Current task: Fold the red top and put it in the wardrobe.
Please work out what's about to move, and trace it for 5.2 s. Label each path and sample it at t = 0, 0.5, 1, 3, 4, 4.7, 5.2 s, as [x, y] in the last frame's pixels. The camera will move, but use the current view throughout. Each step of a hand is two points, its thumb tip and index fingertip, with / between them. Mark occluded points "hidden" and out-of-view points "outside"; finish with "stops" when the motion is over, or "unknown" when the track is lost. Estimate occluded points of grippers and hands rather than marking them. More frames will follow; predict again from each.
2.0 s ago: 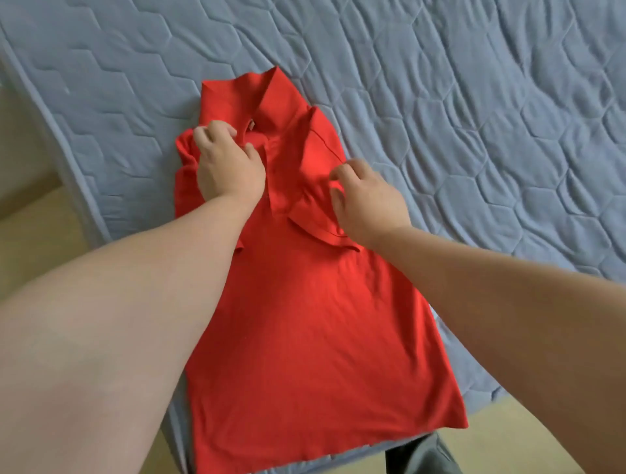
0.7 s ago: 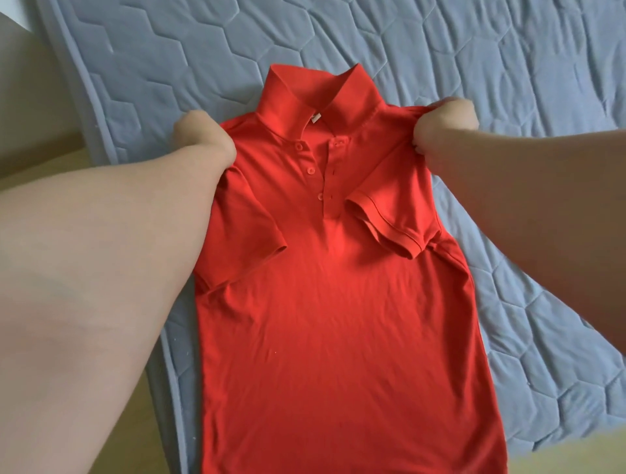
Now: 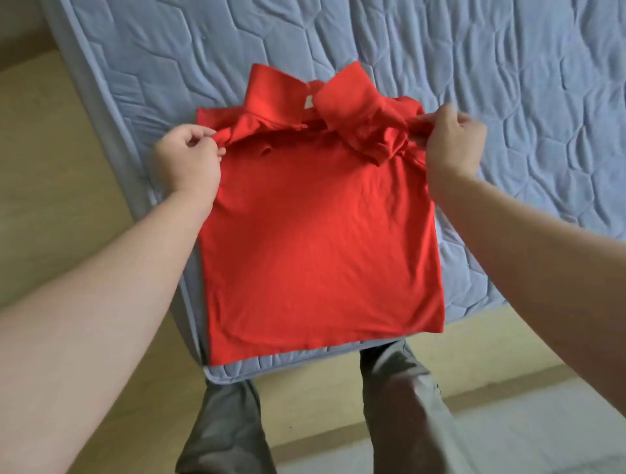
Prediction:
red polo shirt: [323, 225] [316, 252] [315, 261] [317, 263] [318, 254] [359, 267] [394, 257]
left hand: [207, 149]/[219, 136] [249, 256]/[242, 234] [242, 308]/[238, 281] [225, 263]/[216, 260] [195, 186]/[189, 186] [408, 188]/[407, 164] [436, 138]/[426, 134]
right hand: [435, 117]/[413, 134] [393, 235]/[400, 215] [422, 274]/[425, 255] [418, 258]/[435, 259] [432, 166]/[422, 170] [403, 251]/[416, 260] [448, 256]/[465, 269]

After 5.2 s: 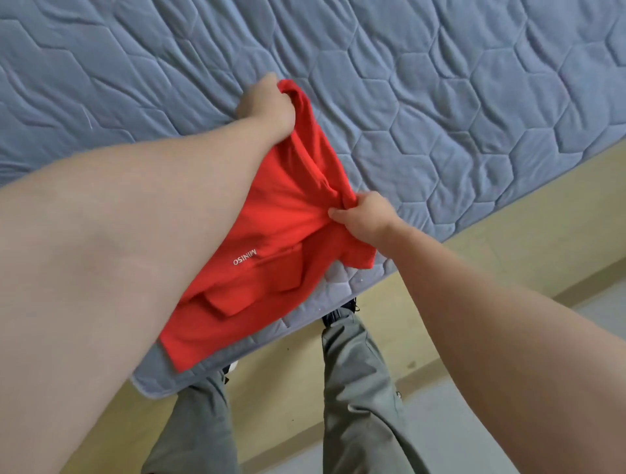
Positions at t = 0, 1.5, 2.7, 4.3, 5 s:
red polo shirt: [274, 230] [204, 247] hidden hidden hidden
left hand: [275, 92]/[273, 92] [185, 251]/[182, 265] unknown
right hand: [330, 213]/[346, 222] [220, 222]/[255, 207] unknown

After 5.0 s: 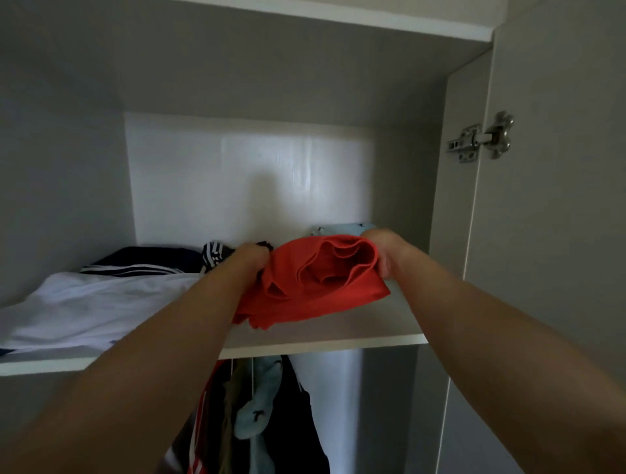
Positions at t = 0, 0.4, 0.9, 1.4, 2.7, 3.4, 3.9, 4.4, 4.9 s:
red polo shirt: [315, 279] [327, 286] [323, 285] [312, 267] [313, 293] [317, 295] [326, 288] [341, 289] [338, 291]
left hand: [267, 254]/[262, 258] [344, 319]/[333, 278] [316, 299]/[313, 283] [269, 231]/[273, 235] [312, 273]/[299, 272] [313, 309]/[294, 284] [330, 305]/[310, 281] [341, 301]/[322, 279] [341, 303]/[322, 280]
right hand: [343, 244]/[339, 246] [346, 260]/[352, 288] [351, 251]/[341, 248] [344, 226]/[329, 225] [324, 278]/[327, 272] [342, 297]/[344, 278] [332, 293]/[338, 274] [344, 278]/[357, 282] [349, 283]/[351, 274]

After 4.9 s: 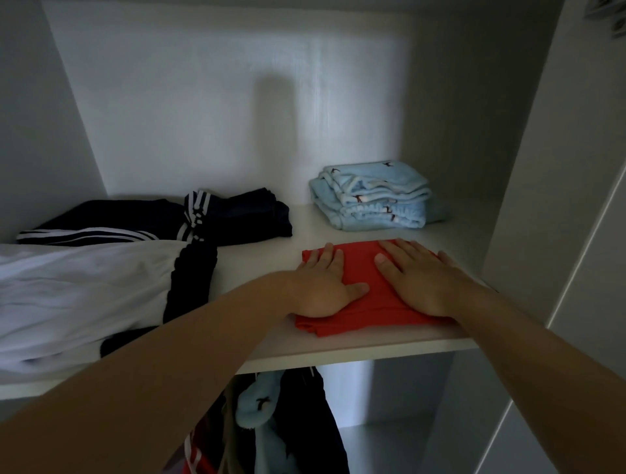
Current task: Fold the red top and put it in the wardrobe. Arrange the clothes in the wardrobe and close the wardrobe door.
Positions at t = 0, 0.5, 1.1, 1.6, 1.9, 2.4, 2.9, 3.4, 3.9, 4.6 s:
red polo shirt: [370, 288] [349, 292] stops
white garment with navy waistband: [98, 298] [98, 298] [62, 303] [89, 302] [155, 292] [175, 282] [149, 283] [75, 308] [98, 309] [103, 300]
left hand: [367, 285]/[339, 247] [206, 235]/[200, 229] [38, 284]/[39, 268] [83, 286]/[78, 275] [138, 285]/[136, 245] [178, 300]/[180, 265] [136, 302]/[133, 286] outside [1, 270]/outside [21, 295]/[9, 320]
right hand: [379, 257]/[380, 238] [302, 249]/[309, 259] [135, 268]/[177, 268] [159, 266]/[185, 253] [235, 260]/[237, 253] [189, 200]/[185, 195] [122, 205]/[123, 203] [7, 219]/[44, 222] [41, 272]/[55, 266] [66, 232]/[79, 252]

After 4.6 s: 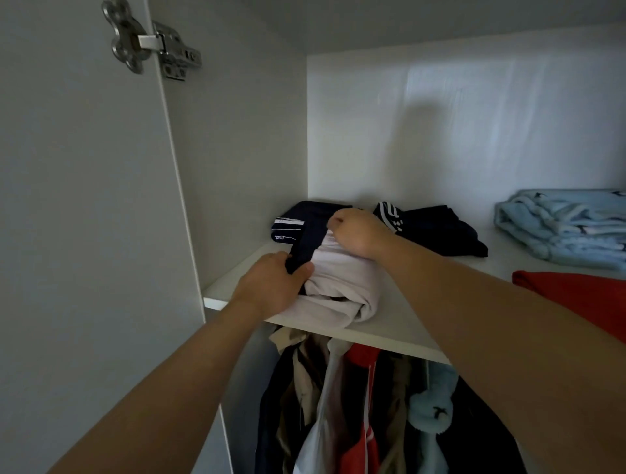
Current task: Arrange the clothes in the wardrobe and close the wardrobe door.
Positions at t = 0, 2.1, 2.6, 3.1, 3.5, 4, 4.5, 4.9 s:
white garment with navy waistband: [328, 279] [312, 244] stops
navy garment with white stripes and print: [430, 230] hidden [429, 238] [412, 203] [348, 192] [329, 213] [319, 210] [325, 211]

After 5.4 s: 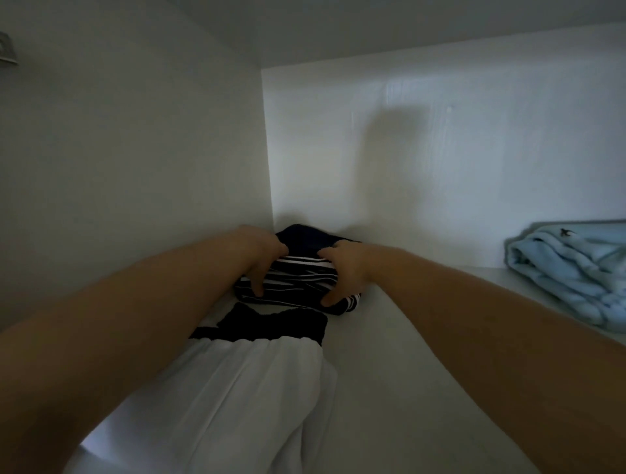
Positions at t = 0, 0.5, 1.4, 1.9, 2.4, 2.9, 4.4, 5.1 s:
red polo shirt: outside outside outside outside outside outside [362, 281] [246, 326]
light blue patterned pajamas: [572, 269] [572, 269] outside [550, 272] [469, 269] [489, 277] outside outside
left hand: [261, 295]/[280, 255] [426, 276]/[427, 255] outside/[620, 277] [497, 320]/[493, 271] [406, 310]/[411, 272] [569, 341]/[542, 307] [246, 297]/[274, 283] outside/[190, 344]
right hand: [320, 305]/[318, 253] [496, 260]/[498, 267] outside [590, 335]/[580, 308] [482, 322]/[481, 295] [578, 309]/[577, 282] [496, 365]/[505, 341] outside/[242, 419]

